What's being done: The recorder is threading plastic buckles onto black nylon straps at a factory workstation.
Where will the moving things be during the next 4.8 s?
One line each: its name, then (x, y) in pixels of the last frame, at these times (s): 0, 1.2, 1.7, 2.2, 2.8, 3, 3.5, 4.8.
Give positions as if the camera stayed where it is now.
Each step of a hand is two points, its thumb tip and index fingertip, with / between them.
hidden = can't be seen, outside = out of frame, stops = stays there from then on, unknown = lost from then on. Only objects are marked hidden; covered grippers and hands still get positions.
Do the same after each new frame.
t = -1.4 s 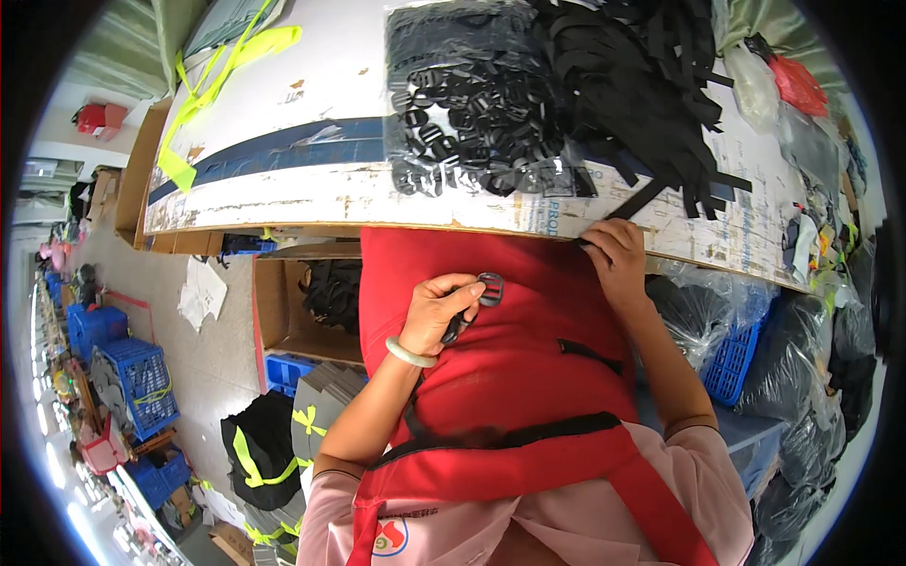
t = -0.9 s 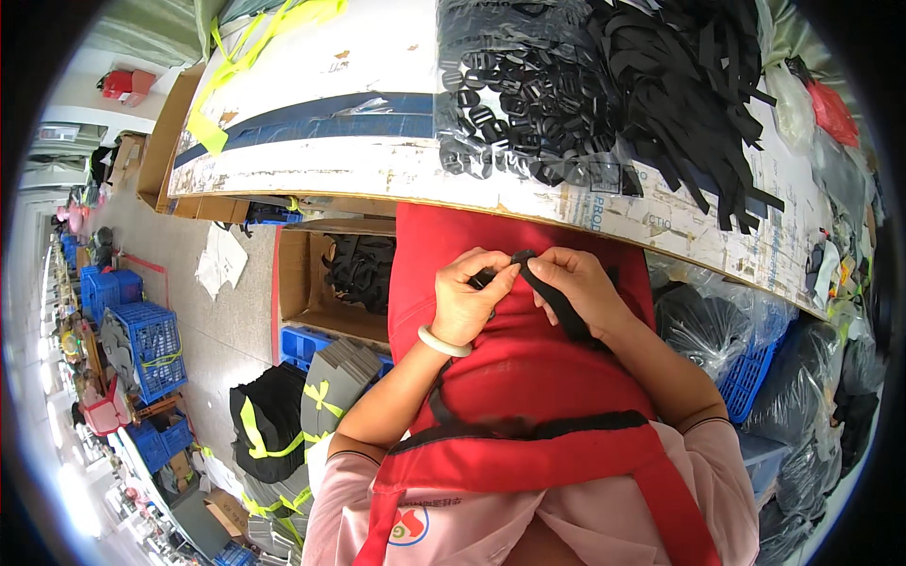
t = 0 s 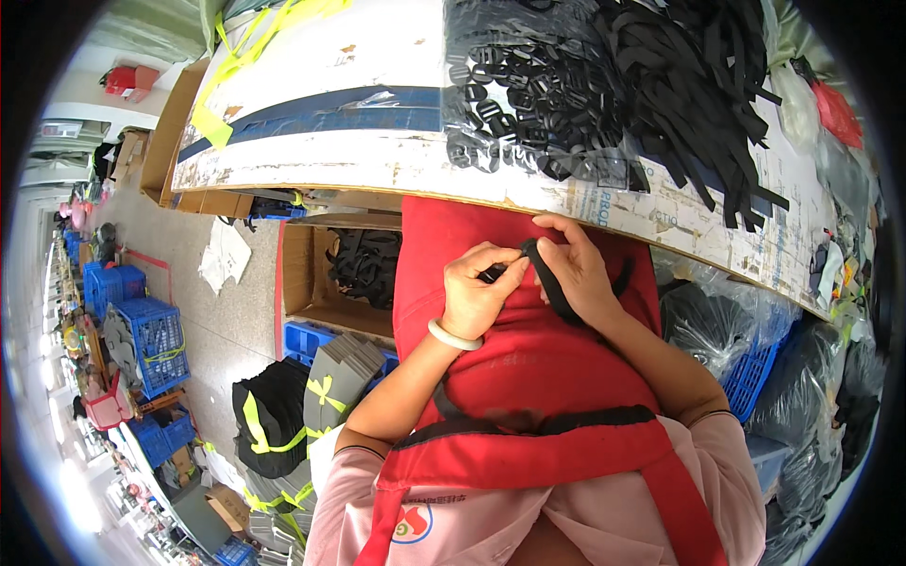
black nylon strap: (552, 287) (522, 258) (509, 257) (441, 291) hidden hidden hidden hidden
black plastic buckle: (528, 249) (519, 251) (508, 271) (376, 313) hidden hidden hidden hidden
black plastic buckle: hidden hidden hidden hidden (463, 281) (474, 257) (482, 261) (499, 266)
bunch of black plastic buckles: (491, 272) (489, 295) (465, 307) (456, 312) (446, 317) (433, 312) (460, 301) (475, 309)
left hand: (522, 266)/(520, 258) (511, 257)/(513, 248) (495, 283)/(497, 270) (362, 314)/(364, 301) (451, 265)/(471, 266) (452, 266)/(465, 257) (475, 257)/(486, 275) (499, 267)/(503, 279)
right hand: (541, 246)/(538, 230) (539, 269)/(541, 258) (522, 253)/(522, 270) (488, 219)/(487, 232) (468, 274)/(468, 280) (490, 250)/(485, 263) (617, 181)/(617, 167) (683, 100)/(688, 98)

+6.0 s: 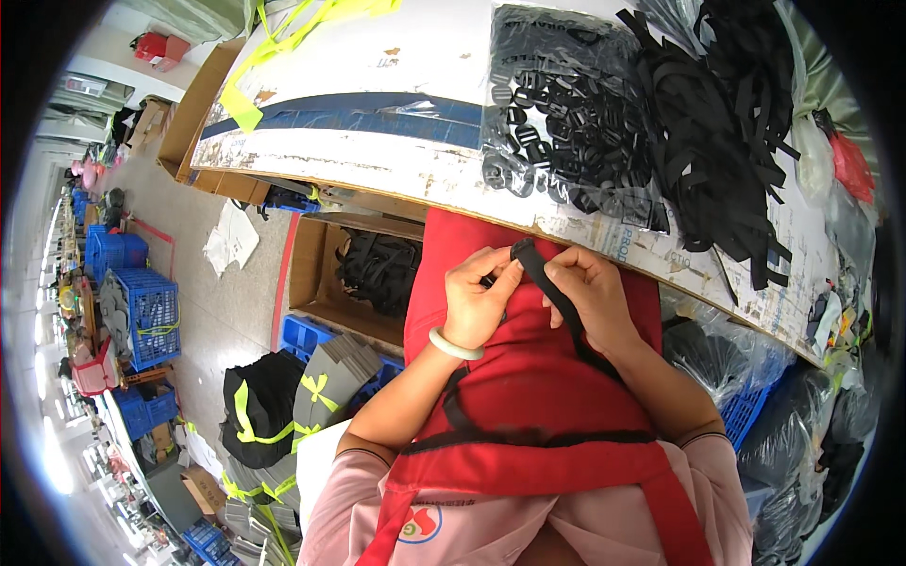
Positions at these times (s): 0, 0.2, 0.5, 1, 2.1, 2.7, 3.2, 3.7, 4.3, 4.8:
black nylon strap: (565, 306) (565, 308) (562, 299) (551, 306) (466, 285) hidden hidden hidden hidden hidden
black plastic buckle: (521, 250) (522, 254) (521, 257) (517, 268) (407, 313) hidden hidden hidden hidden hidden
black plastic buckle: hidden hidden hidden hidden hidden hidden (496, 307) (516, 293) (521, 300) (516, 283)
bunch of black plastic buckles: (488, 280) (489, 282) (493, 285) (485, 309) hidden (477, 334) (480, 327) (492, 328) (488, 325) (496, 309)
left hand: (519, 267)/(522, 251) (520, 267)/(522, 252) (519, 269)/(520, 256) (510, 270)/(519, 264) (392, 309)/(394, 298) (493, 277)/(514, 303) (493, 268)/(524, 302) (501, 263)/(527, 301) (510, 287)/(525, 308) (507, 278)/(515, 288)
right hand: (552, 270)/(549, 277) (550, 266)/(546, 273) (547, 254)/(540, 261) (534, 274)/(533, 268) (513, 257)/(510, 266) (492, 320)/(487, 313) (523, 291)/(516, 297) (520, 304)/(511, 292) (539, 302)/(520, 287) (708, 222)/(703, 204)

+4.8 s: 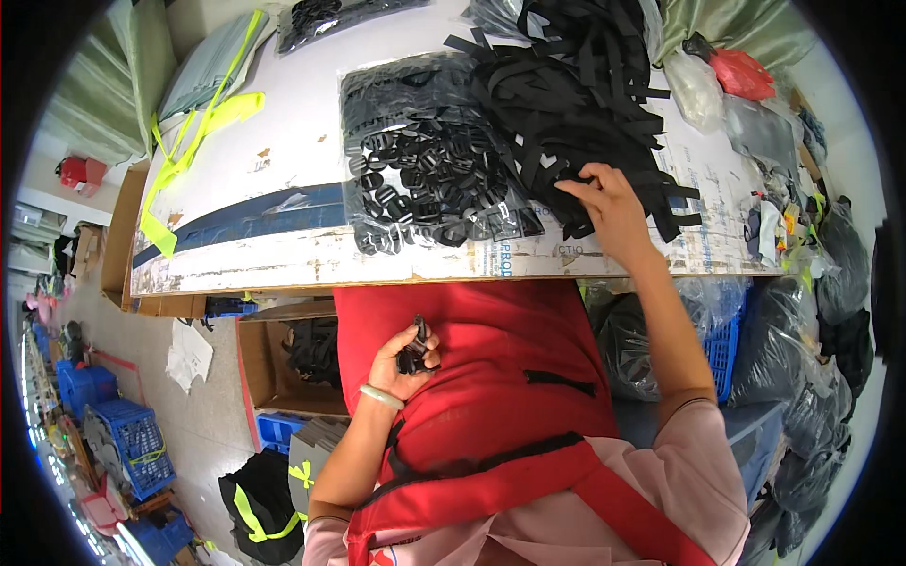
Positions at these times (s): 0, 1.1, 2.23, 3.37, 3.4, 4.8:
black nylon strap: hidden (477, 349) (441, 341) hidden hidden hidden
black plastic buckle: hidden hidden hidden (381, 369) (383, 365) (436, 318)
bunch of black plastic buckles: (411, 358) (399, 343) (405, 355) hidden hidden (422, 364)
left hand: (411, 328)/(422, 334) (423, 327)/(422, 313) (413, 321)/(416, 314) (411, 371)/(393, 326) (409, 370)/(394, 327) (432, 328)/(438, 323)
right hand: (585, 204)/(572, 189) (442, 318)/(446, 331) (439, 329)/(449, 332) (387, 368)/(378, 360) (391, 361)/(384, 357) (494, 315)/(494, 304)

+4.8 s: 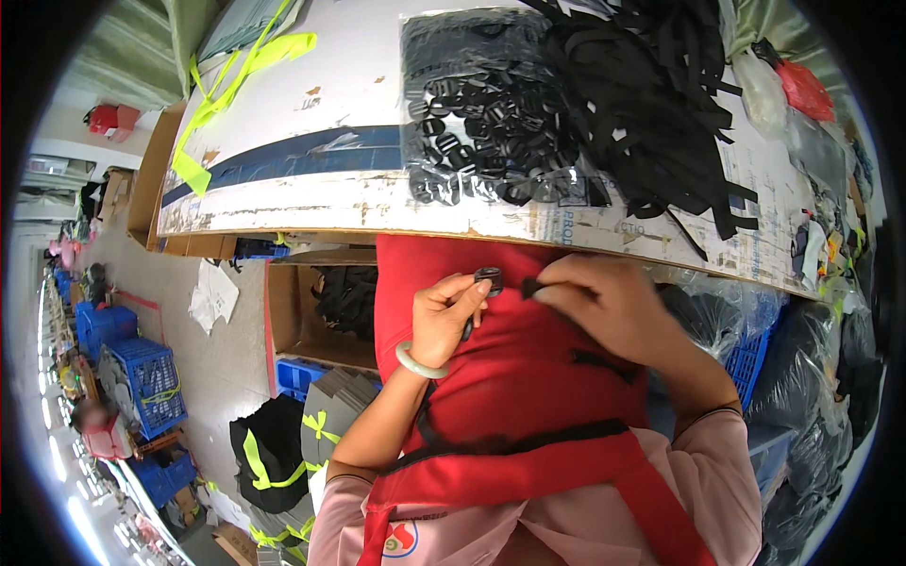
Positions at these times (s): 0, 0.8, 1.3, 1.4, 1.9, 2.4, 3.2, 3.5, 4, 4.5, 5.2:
black nylon strap: (535, 289) (546, 326) (542, 324) (539, 325) (536, 328) (499, 302) (487, 297) (480, 317) (474, 308) (408, 325) hidden
black plastic buckle: (488, 279) (482, 276) (478, 272) (477, 270) (474, 273) (478, 274) (480, 279) (481, 298) (466, 287) (335, 328) hidden
bunch of black plastic buckles: (467, 325) (449, 302) (456, 305) (457, 306) (454, 322) (462, 321) hidden hidden hidden hidden (419, 319)
left hand: (483, 288)/(489, 284) (479, 292)/(479, 277) (479, 287)/(477, 273) (479, 287)/(476, 274) (472, 282)/(476, 275) (473, 279)/(475, 269) (477, 290)/(475, 278) (474, 299)/(476, 287) (461, 294)/(462, 281) (324, 342)/(321, 324) (417, 305)/(416, 279)
right hand: (559, 284)/(559, 273) (498, 283)/(505, 299) (497, 260)/(491, 276) (495, 257)/(487, 273) (487, 271)/(482, 270) (492, 290)/(504, 299) (492, 272)/(489, 278) (490, 285)/(491, 300) (480, 286)/(481, 297) (487, 259)/(485, 270) (459, 310)/(449, 288)

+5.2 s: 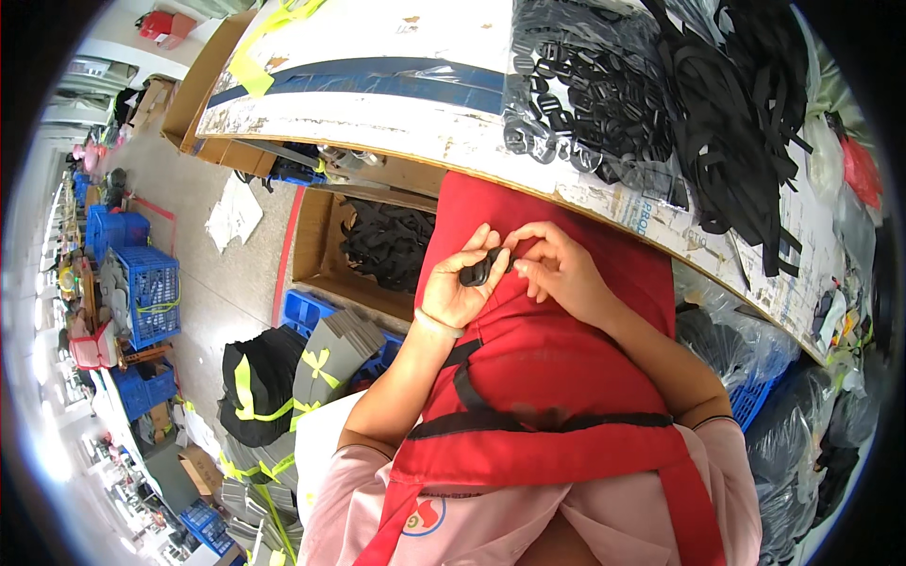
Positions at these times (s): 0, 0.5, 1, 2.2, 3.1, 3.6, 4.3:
black nylon strap: (739, 260) (739, 260) (739, 260) (584, 256) (563, 284) stops
black plastic buckle: hidden (527, 255) (558, 280) (551, 228) (552, 239) stops
bunch of black plastic buckles: (476, 270) (498, 263) hidden (538, 269) (528, 278) (527, 282) hidden
left hand: (477, 256)/(482, 229) (502, 249)/(505, 218) (559, 291)/(560, 296) (543, 226)/(563, 240) (535, 235)/(550, 233) (544, 247)/(554, 239) (542, 252)/(547, 232)
right hand: (522, 270)/(516, 245) (540, 267)/(527, 262) (581, 281)/(578, 281) (589, 270)/(588, 251) (567, 258)/(561, 266) (578, 250)/(570, 260) (582, 240)/(568, 245)

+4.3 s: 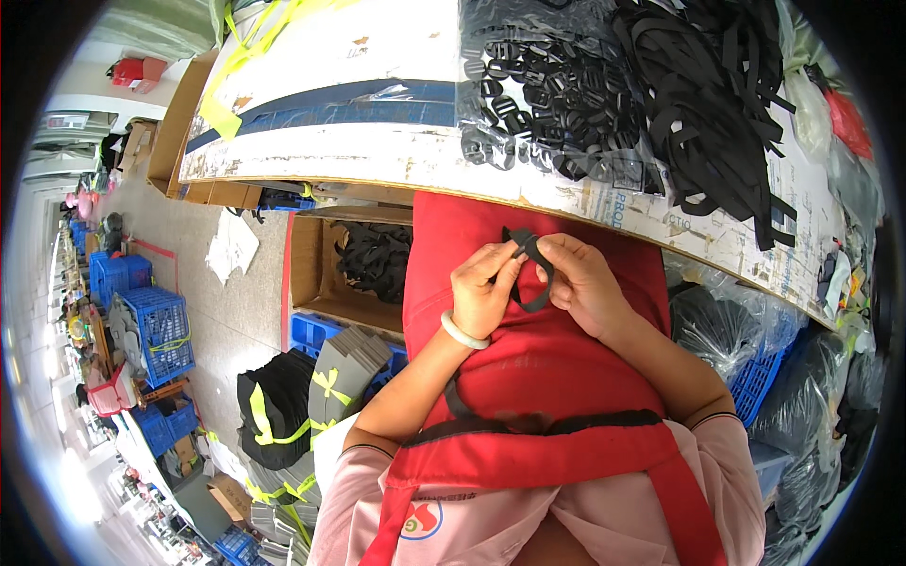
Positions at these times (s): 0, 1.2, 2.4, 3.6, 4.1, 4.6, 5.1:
black nylon strap: (544, 293) (498, 246) hidden hidden hidden hidden hidden
black nylon strap: hidden hidden (724, 151) (558, 291) (546, 274) (521, 254) (524, 255)
black plastic buckle: (524, 242) (506, 263) hidden hidden hidden hidden hidden
black plastic buckle: hidden hidden (455, 261) (517, 244) (515, 242) (511, 241) (519, 274)
left hand: (514, 260)/(517, 239) (497, 266)/(502, 260) (455, 254)/(462, 237) (512, 256)/(515, 247) (508, 260)/(512, 247) (504, 251)/(510, 242) (501, 277)/(508, 268)
right hand: (550, 244)/(538, 251) (519, 262)/(526, 279) (729, 147)/(723, 144) (534, 252)/(534, 265) (536, 237)/(524, 244) (538, 260)/(539, 252) (529, 260)/(525, 271)

